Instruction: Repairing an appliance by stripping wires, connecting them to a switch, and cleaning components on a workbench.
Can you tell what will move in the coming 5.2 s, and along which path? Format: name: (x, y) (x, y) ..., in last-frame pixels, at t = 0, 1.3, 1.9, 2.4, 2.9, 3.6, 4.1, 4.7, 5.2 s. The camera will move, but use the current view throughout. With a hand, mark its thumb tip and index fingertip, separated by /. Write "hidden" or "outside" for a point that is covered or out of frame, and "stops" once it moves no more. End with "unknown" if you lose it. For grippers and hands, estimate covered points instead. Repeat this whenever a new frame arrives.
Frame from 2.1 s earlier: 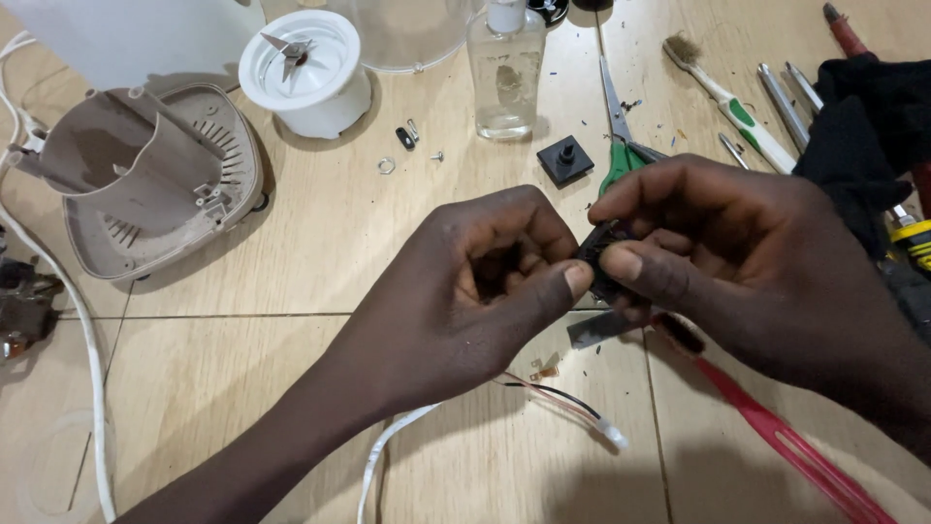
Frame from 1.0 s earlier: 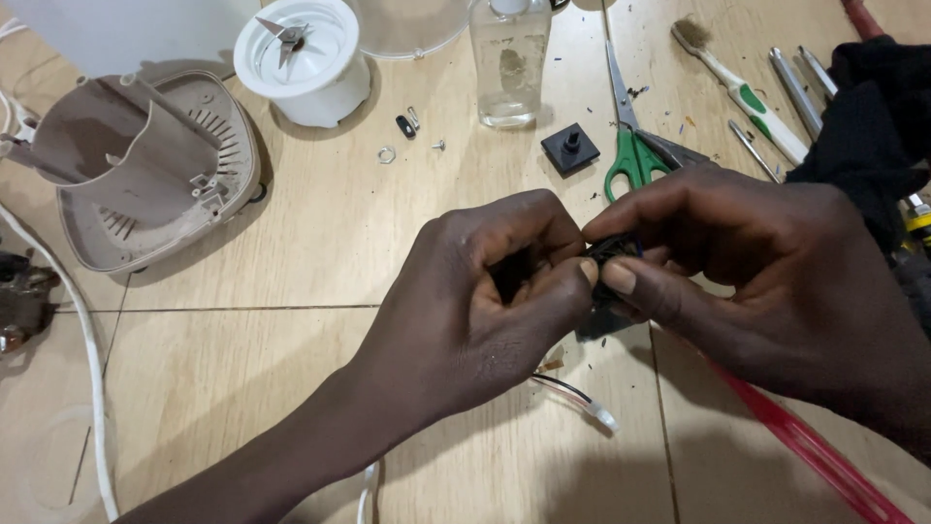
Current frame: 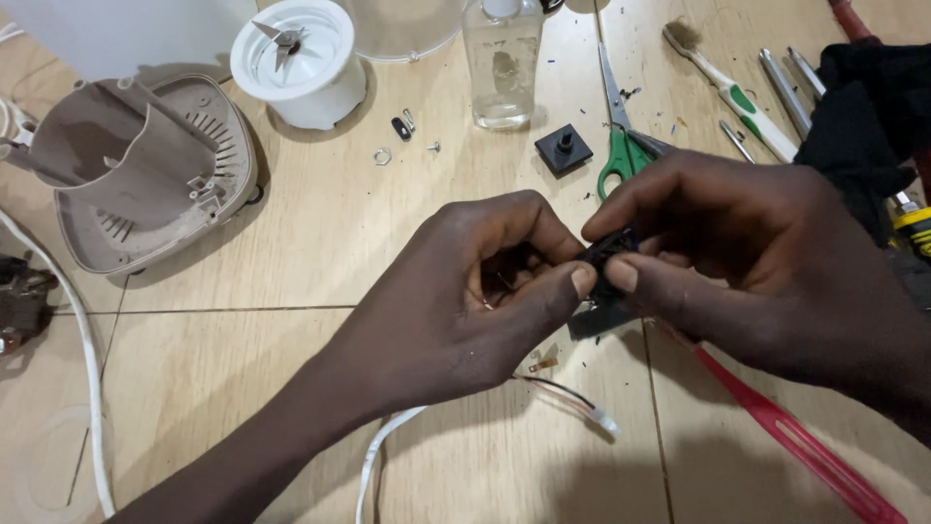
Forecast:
black switch housing: (607, 262) (598, 267) (604, 273) (596, 253) (575, 224) (584, 230) (584, 222) (577, 237) (552, 194)
short blue wire: hidden (630, 230) (690, 181) (664, 163) (579, 123) (577, 105) (578, 109) (571, 120) (558, 72)
white power cord: (378, 440) (383, 433) (385, 432) (390, 435) (405, 434) (414, 442) (413, 436) (419, 449) (383, 429)
small copper contact: (544, 364) (544, 364) (544, 364) (544, 364) (544, 364) (544, 364) (544, 364) (544, 364) (571, 318)
left hand: (589, 273)/(576, 292) (584, 263)/(574, 280) (589, 263)/(591, 276) (571, 240)/(568, 266) (550, 225)/(548, 222) (566, 239)/(565, 227) (560, 226)/(565, 221) (568, 250)/(559, 244) (525, 200)/(536, 193)
right hand: (610, 272)/(594, 237) (653, 208)/(606, 212) (652, 203)/(646, 197) (643, 198)/(632, 156) (620, 264)/(599, 246) (612, 258)/(596, 267) (617, 250)/(596, 254) (614, 265)/(596, 238) (545, 373)/(541, 355)

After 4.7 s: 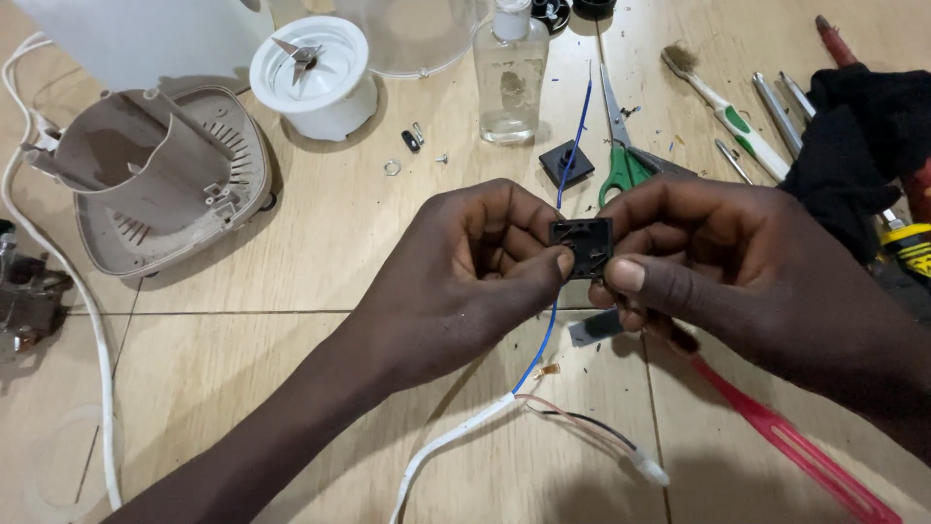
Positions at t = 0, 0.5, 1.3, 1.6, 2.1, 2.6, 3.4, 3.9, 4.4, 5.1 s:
black switch housing: (582, 247) (560, 206) (586, 257) (585, 262) (586, 267) (578, 268) (582, 253) (582, 257) (587, 266) (583, 265)
short blue wire: (577, 137) (568, 94) (596, 159) (595, 161) (601, 171) (594, 169) (572, 152) (584, 149) (601, 154) (610, 150)
white power cord: (429, 448) (397, 427) (415, 441) (415, 446) (414, 447) (420, 454) (434, 446) (429, 447) (424, 447) (422, 444)
small copper contact: (548, 370) (575, 325) (622, 246) (604, 256) (606, 259) (593, 265) (597, 243) hidden hidden hidden
left hand: (574, 259)/(565, 254) (535, 212)/(545, 205) (570, 256)/(583, 261) (579, 263)/(582, 269) (575, 264)/(586, 278) (593, 285)/(586, 285) (581, 262)/(580, 254) (579, 263)/(582, 253) (589, 271)/(583, 262) (590, 268)/(588, 263)
right hand: (617, 274)/(600, 248) (551, 377)/(546, 360) (638, 241)/(623, 225) (624, 253)/(613, 243) (617, 255)/(624, 244) (612, 266)/(619, 260) (618, 254)/(632, 245) (611, 267)/(635, 231) (616, 255)/(613, 243) (620, 280)/(608, 244)

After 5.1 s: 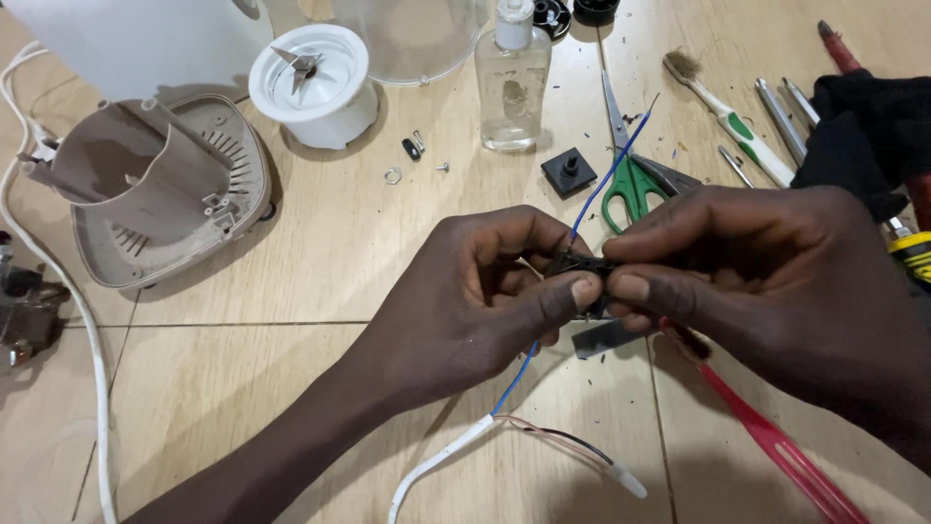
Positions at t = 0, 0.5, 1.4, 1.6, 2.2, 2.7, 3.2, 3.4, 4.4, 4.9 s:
black switch housing: (588, 281) (586, 274) (593, 273) (579, 275) (580, 285) (576, 286) (598, 288) (599, 299) stops
short blue wire: (614, 164) (612, 158) (596, 159) (598, 164) (588, 175) (607, 199) (643, 185) (652, 194) (654, 206) (646, 201)
white power cord: (425, 467) (422, 465) (445, 468) (439, 468) (441, 476) (439, 477) (439, 480) (428, 484) stops
left hand: (596, 286)/(593, 279) (596, 278)/(590, 277) (597, 281)/(591, 275) (596, 285)/(590, 281) (587, 286)/(590, 284) (589, 285)/(592, 301) (610, 298)/(607, 291) (610, 302)/(612, 296) (611, 308)/(612, 306) (607, 303)/(616, 307)
right hand: (625, 295)/(612, 258) (627, 275)/(610, 244) (624, 284)/(608, 251) (619, 292)/(601, 258) (621, 292)/(599, 259) (610, 303)/(589, 269) (641, 302)/(615, 242) (640, 302)/(622, 271) (644, 296)/(651, 287) (639, 294)/(626, 272)

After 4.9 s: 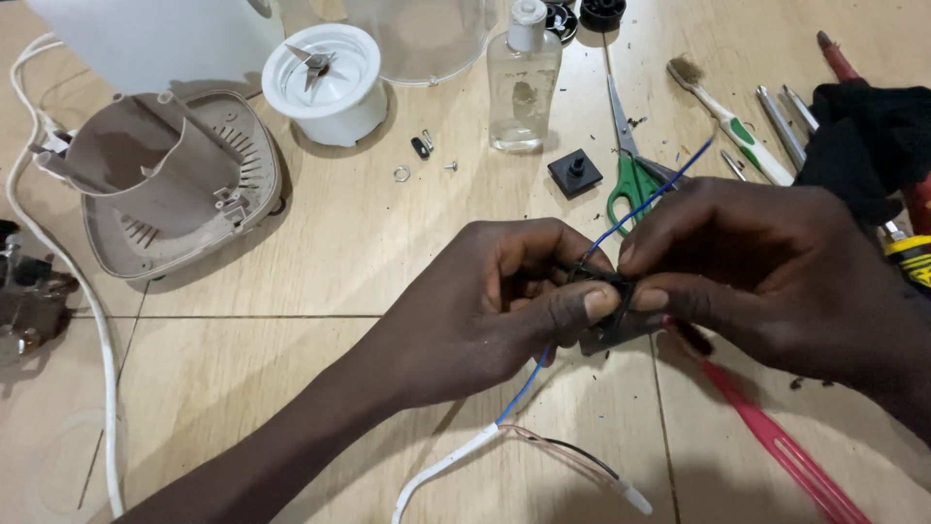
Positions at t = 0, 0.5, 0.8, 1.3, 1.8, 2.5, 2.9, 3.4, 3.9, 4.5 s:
black switch housing: (605, 295) (611, 309) (601, 294) (602, 288) (595, 281) (585, 268) (583, 285) (592, 307) (614, 324) (594, 256)
short blue wire: (650, 199) (665, 223) (653, 217) (662, 193) (658, 191) (649, 186) (692, 207) (698, 255) (715, 265) (638, 168)
white power cord: (432, 470) (430, 467) (431, 460) (435, 463) (439, 460) (435, 456) (432, 464) (410, 501) (424, 500) (457, 452)
left hand: (613, 295)/(620, 302) (625, 310)/(622, 319) (619, 297)/(617, 306) (622, 289)/(614, 295) (617, 286)/(616, 288) (616, 286)/(612, 289) (601, 297)/(581, 300) (587, 314)/(576, 310) (612, 316)/(585, 326) (609, 275)/(599, 263)
right hand: (642, 290)/(629, 268) (642, 304)/(674, 319) (635, 292)/(656, 304) (639, 286)/(643, 265) (639, 281)/(638, 258) (629, 288)/(626, 252) (630, 285)/(619, 264) (633, 285)/(618, 279) (649, 302)/(636, 300) (661, 234)/(660, 237)

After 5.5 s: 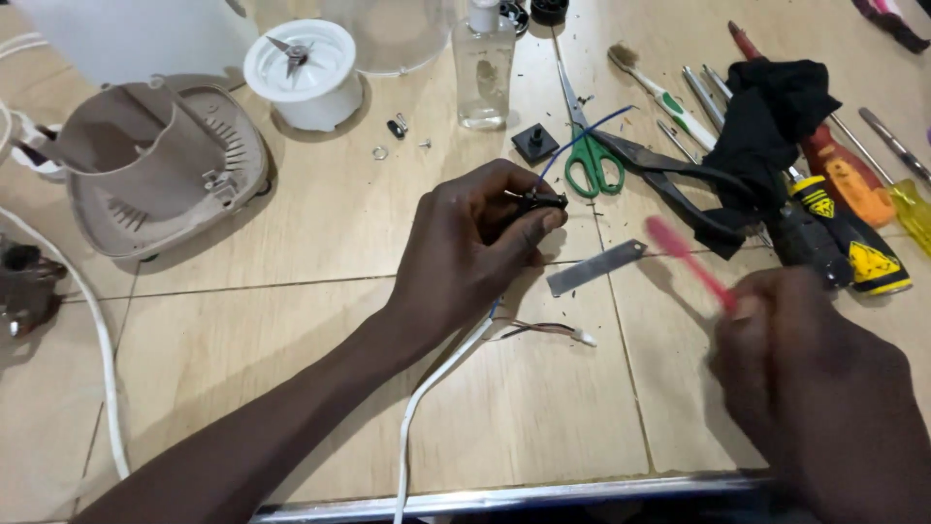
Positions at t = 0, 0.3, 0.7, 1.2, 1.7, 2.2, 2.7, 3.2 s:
black switch housing: (540, 202) (547, 213) (556, 223) (564, 229) (565, 233) (565, 235) (571, 233) (571, 242)
red cleaning brush: (713, 285) (646, 276) (643, 277) (621, 250) (651, 260) (626, 266) (657, 252) (625, 286)
short blue wire: (580, 135) (589, 148) (603, 163) (618, 177) (620, 182) (600, 195) (618, 181) (578, 202)
left hand: (562, 215)/(552, 207) (565, 227)/(554, 223) (566, 239)/(557, 237) (572, 246)/(566, 238) (574, 245)/(567, 245) (583, 247)/(575, 247) (577, 248)/(576, 243) (582, 248)/(583, 251)
right hand: (741, 304)/(740, 309) (671, 296)/(671, 272) (648, 298)/(650, 274) (618, 258)/(608, 252) (663, 284)/(650, 264) (632, 284)/(618, 267) (656, 272)/(653, 257) (633, 321)/(625, 310)

